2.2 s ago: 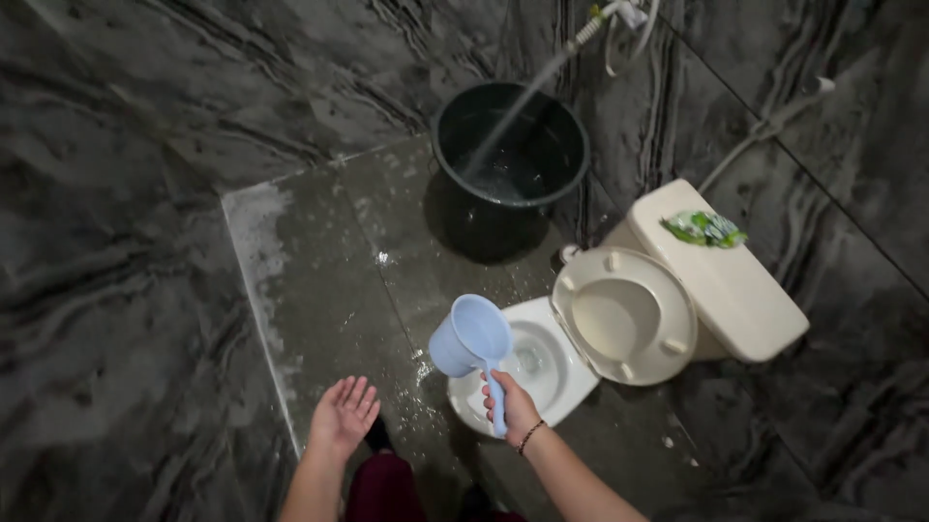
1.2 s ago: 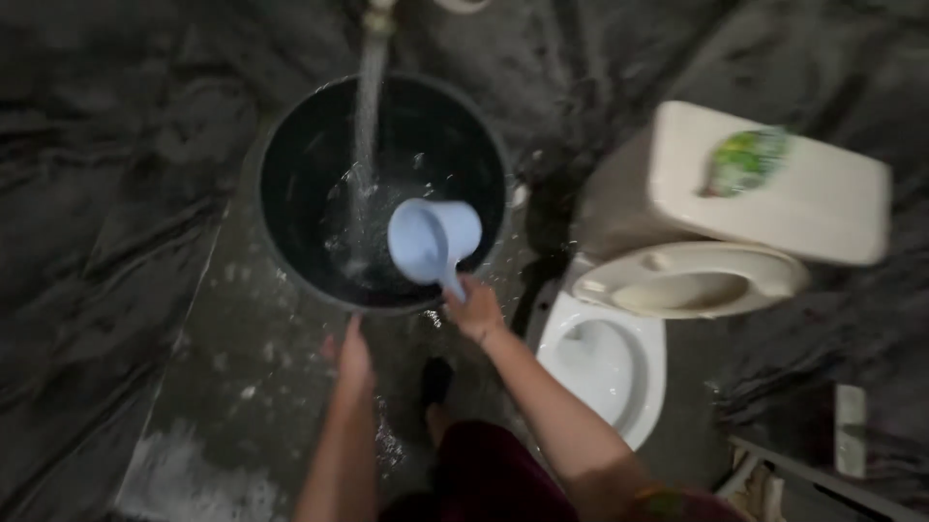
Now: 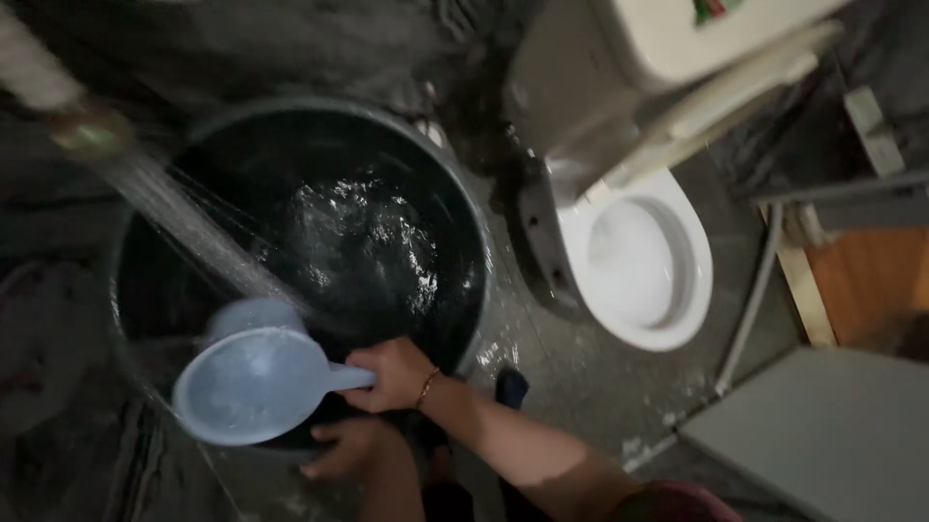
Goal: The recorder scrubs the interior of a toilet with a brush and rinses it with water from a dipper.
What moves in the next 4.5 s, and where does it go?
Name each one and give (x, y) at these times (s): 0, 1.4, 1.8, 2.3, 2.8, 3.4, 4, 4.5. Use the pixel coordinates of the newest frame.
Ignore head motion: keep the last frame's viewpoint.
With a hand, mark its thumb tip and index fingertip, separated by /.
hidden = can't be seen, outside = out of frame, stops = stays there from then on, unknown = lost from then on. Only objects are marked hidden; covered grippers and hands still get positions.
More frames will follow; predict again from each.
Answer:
light blue plastic dipper: (255, 376) (571, 336) (603, 400) (698, 404) (778, 357) (365, 268) (291, 324) (461, 346)
left hand: (315, 427)/(296, 462) (486, 372)/(466, 355) (484, 377)/(470, 337) (481, 377)/(465, 338) (478, 376)/(466, 339) (325, 409)/(308, 418) (307, 419)/(307, 435) (317, 357)/(283, 342)
right hand: (350, 397)/(354, 378) (573, 368)/(572, 376) (608, 416)/(602, 419) (655, 417)/(655, 419) (672, 393)/(724, 381) (416, 321)/(411, 298) (343, 352)/(350, 336) (522, 451)/(516, 413)

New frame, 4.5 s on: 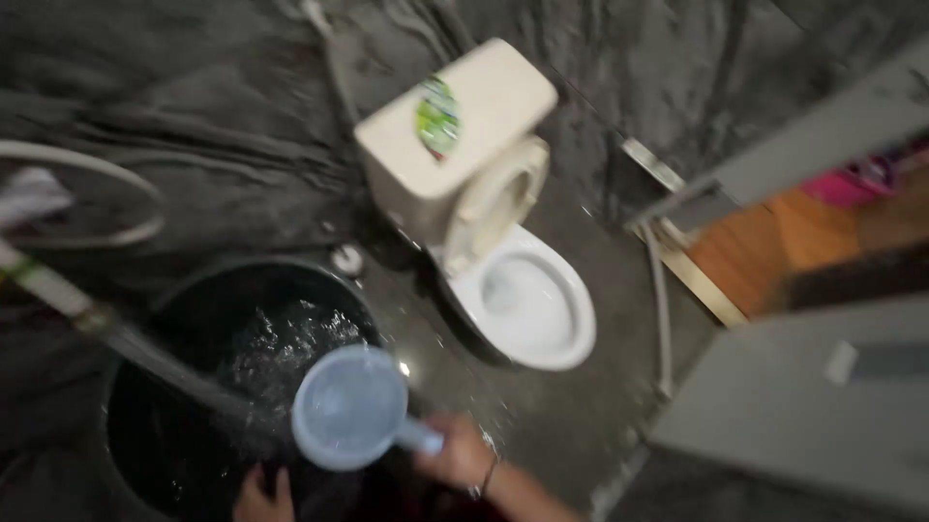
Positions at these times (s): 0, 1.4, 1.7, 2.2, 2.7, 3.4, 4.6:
light blue plastic dipper: (353, 407) (429, 278) (436, 248) (452, 234) (453, 267) (470, 293) (456, 356)
left hand: (286, 465)/(258, 464) (395, 189)/(403, 209) (393, 186)/(400, 209) (397, 183)/(403, 201) (401, 186)/(408, 203) (402, 183)/(410, 203) (406, 207)/(412, 233)
right hand: (418, 468)/(411, 442) (436, 317)/(432, 326) (431, 291)/(427, 304) (437, 269)/(430, 278) (432, 287)/(430, 291) (425, 289)/(419, 299) (436, 391)/(446, 379)

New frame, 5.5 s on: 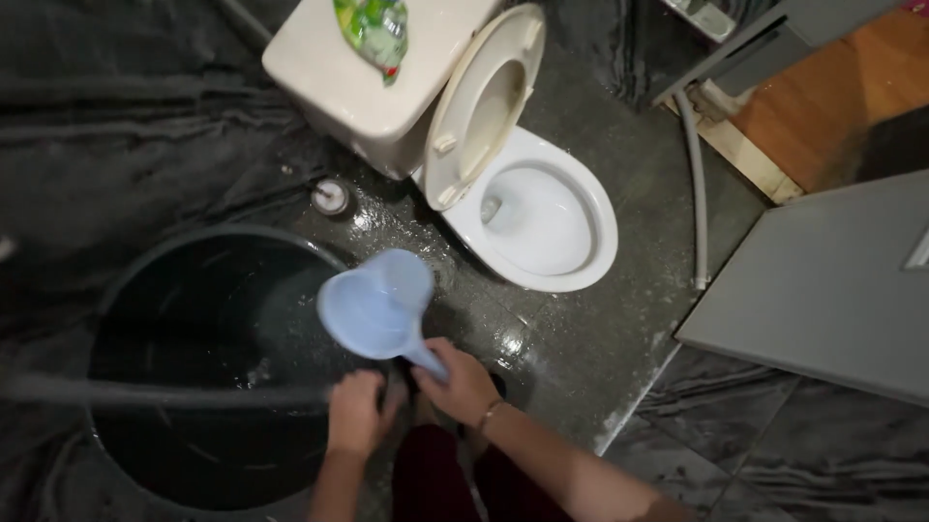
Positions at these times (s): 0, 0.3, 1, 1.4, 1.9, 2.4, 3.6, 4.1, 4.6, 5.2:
light blue plastic dipper: (377, 306) (290, 340) (292, 373) (215, 457) (385, 382) (532, 375) (460, 334) (535, 360) (617, 342) (505, 378)
left hand: (392, 385)/(378, 386) (376, 464)/(364, 431) (369, 461)/(345, 457) (370, 467)/(348, 443) (420, 402)/(422, 382) (434, 382)/(425, 383) (435, 382)/(439, 366) (434, 381)/(444, 365) (437, 383)/(433, 381) (435, 384)/(441, 371)
right hand: (421, 369)/(425, 345) (343, 364)/(339, 353) (326, 378)/(332, 366) (305, 455)/(309, 434) (432, 444)/(432, 422) (534, 433)/(529, 424) (460, 395)/(467, 390) (529, 384)/(524, 385) (604, 375)/(592, 376) (515, 449)/(515, 433)

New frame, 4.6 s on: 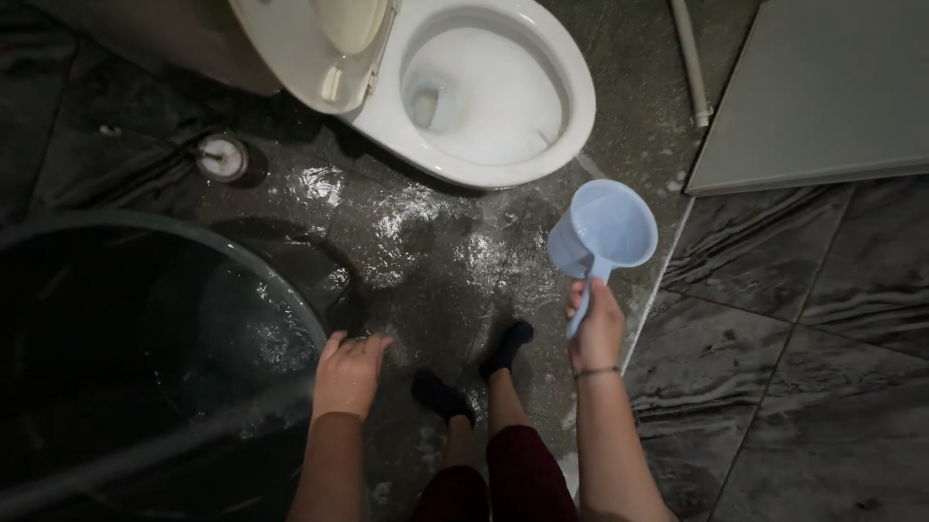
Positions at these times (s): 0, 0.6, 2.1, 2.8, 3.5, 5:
light blue plastic dipper: (602, 232) (453, 321) (568, 297) (508, 322) (153, 356) (207, 449)
left hand: (382, 348)/(375, 348) (377, 350)/(382, 333) (381, 343)/(378, 341) (388, 337)/(371, 318) (182, 505)/(190, 504) (257, 416)/(253, 420)
right hand: (594, 279)/(579, 284) (486, 410)/(483, 388) (539, 352)/(545, 335) (503, 346)/(499, 339) (242, 427)/(213, 401) outside/(320, 503)

